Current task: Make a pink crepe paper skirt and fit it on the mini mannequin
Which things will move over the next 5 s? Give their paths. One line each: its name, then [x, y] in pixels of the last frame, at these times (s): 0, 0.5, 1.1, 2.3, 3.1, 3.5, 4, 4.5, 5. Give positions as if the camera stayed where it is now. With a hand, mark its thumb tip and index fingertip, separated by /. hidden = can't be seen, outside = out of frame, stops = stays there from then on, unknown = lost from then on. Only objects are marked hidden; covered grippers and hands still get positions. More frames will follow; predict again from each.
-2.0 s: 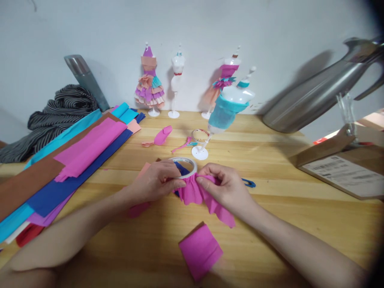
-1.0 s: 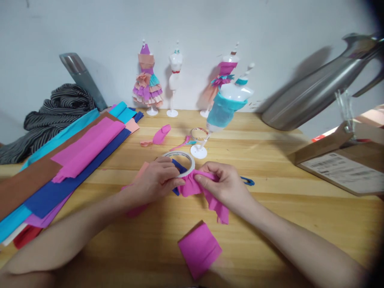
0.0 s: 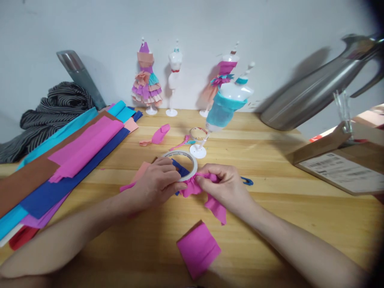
pleated pink crepe paper strip: [203, 189] [202, 190] [204, 190] [198, 199] [197, 200] [199, 196] [200, 195] [201, 194] [193, 182]
white tape roll: [180, 166] [179, 167] [177, 165] [178, 166] [177, 167] [177, 165] [175, 165] [172, 161] [164, 153]
left hand: [188, 183]/[173, 191] [189, 182]/[173, 193] [188, 181]/[174, 190] [189, 182]/[175, 191] [189, 182]/[175, 192] [188, 181]/[175, 190] [187, 181]/[175, 192] [187, 176]/[173, 189] [179, 166]/[164, 183]
right hand: [195, 178]/[198, 186] [197, 179]/[198, 189] [191, 178]/[194, 181] [193, 181]/[197, 185] [195, 184]/[199, 191] [191, 180]/[199, 181] [189, 179]/[195, 177] [189, 175]/[192, 177] [184, 166]/[186, 172]

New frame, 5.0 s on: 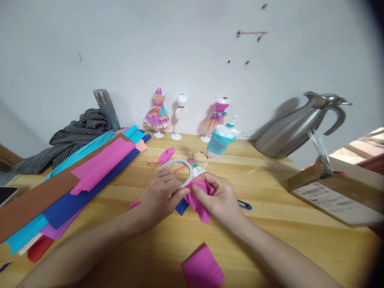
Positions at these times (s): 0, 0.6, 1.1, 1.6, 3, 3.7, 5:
pleated pink crepe paper strip: [199, 200] [196, 192] [196, 196] [194, 196] [194, 192] [191, 194] [197, 199]
left hand: [188, 186]/[175, 200] [186, 180]/[175, 193] [188, 184]/[177, 194] [187, 183]/[179, 192] [186, 183]/[177, 192] [185, 183]/[177, 192] [188, 191]/[176, 196]

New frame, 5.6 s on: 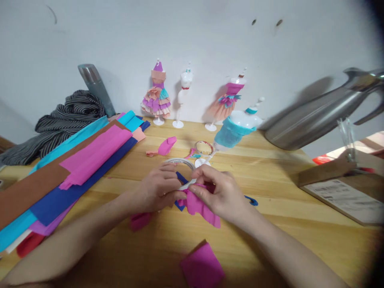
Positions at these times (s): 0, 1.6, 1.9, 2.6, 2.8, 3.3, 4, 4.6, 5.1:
pleated pink crepe paper strip: [199, 205] [192, 210] [193, 210] [201, 211] [199, 211] [196, 209] [196, 213] stops
white tape roll: [179, 173] [176, 181] [178, 181] [183, 180] [183, 180] [183, 181] stops
left hand: [190, 195]/[174, 200] [179, 180]/[176, 192] unknown
right hand: [192, 184]/[193, 183] [190, 192]/[186, 189] [190, 187]/[202, 193] [191, 192]/[195, 200] [191, 193]/[191, 199] [192, 189]/[199, 194] [191, 191]/[194, 201] [189, 191]/[193, 197] [184, 190]/[191, 189]

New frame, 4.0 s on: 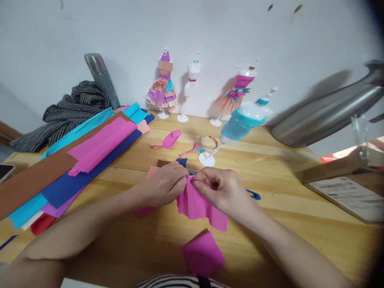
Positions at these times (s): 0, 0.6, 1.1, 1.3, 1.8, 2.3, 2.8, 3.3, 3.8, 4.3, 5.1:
pleated pink crepe paper strip: [200, 202] [198, 200] [198, 202] [197, 202] [195, 191] [200, 192] [182, 166] [197, 173] [189, 174] [193, 180] [195, 171]
white tape roll: [188, 172] [187, 173] [186, 173] [186, 174] [184, 166] [184, 162] [179, 187] hidden hidden hidden [174, 151]
small dark blue paper piece: [182, 162] [182, 162] [182, 162] [182, 162] [182, 162] [182, 162] [182, 162] [182, 162] [182, 162] [182, 162] [182, 146]
left hand: [186, 178]/[182, 189] [188, 180]/[183, 191] [192, 179]/[179, 189] [192, 179]/[176, 187] [187, 172]/[173, 182] [187, 170]/[173, 181] [174, 148]/[164, 163] [183, 158]/[172, 173] [183, 160]/[173, 174] [188, 161]/[180, 178] [183, 162]/[176, 174]
right hand: [196, 181]/[198, 190] [194, 181]/[197, 186] [189, 179]/[195, 179] [188, 180]/[195, 182] [196, 176]/[198, 176] [197, 174]/[200, 180] [174, 190]/[178, 193] [180, 185]/[179, 194] [190, 177]/[193, 190] [189, 188]/[191, 199] [208, 170]/[201, 168]

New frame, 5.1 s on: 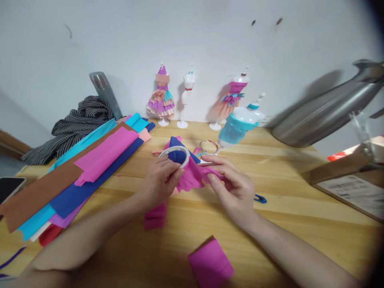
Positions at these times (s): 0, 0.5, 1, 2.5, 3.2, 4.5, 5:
pleated pink crepe paper strip: [194, 176] [195, 179] [205, 181] [204, 209] [207, 205] stops
white tape roll: [174, 158] [169, 154] [173, 157] [186, 178] [187, 174] stops
small dark blue paper piece: [180, 152] [172, 147] [167, 149] [173, 167] [171, 164] stops
left hand: [183, 168]/[177, 180] [178, 163]/[176, 173] [186, 177]/[188, 174] [189, 185]/[185, 196] [187, 184]/[180, 195] stops
right hand: [207, 174]/[200, 173] [235, 181]/[232, 162] [202, 180]/[196, 183] [200, 186]/[206, 195] [199, 185]/[206, 192] [199, 188]/[203, 196] [199, 184]/[210, 189]

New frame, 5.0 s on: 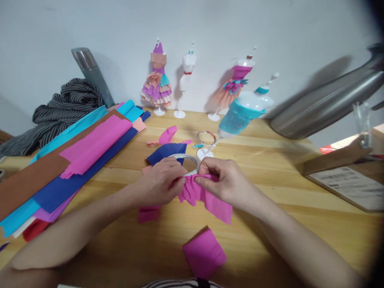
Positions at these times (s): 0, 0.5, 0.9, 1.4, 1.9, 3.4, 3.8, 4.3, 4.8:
right hand: [196, 177]/[207, 182] [194, 178]/[207, 181] [194, 178]/[206, 182] [191, 174]/[206, 177] [197, 172]/[210, 176] [197, 173]/[204, 179] [196, 174]/[209, 174] [190, 177]/[192, 178] [192, 179]/[189, 173]

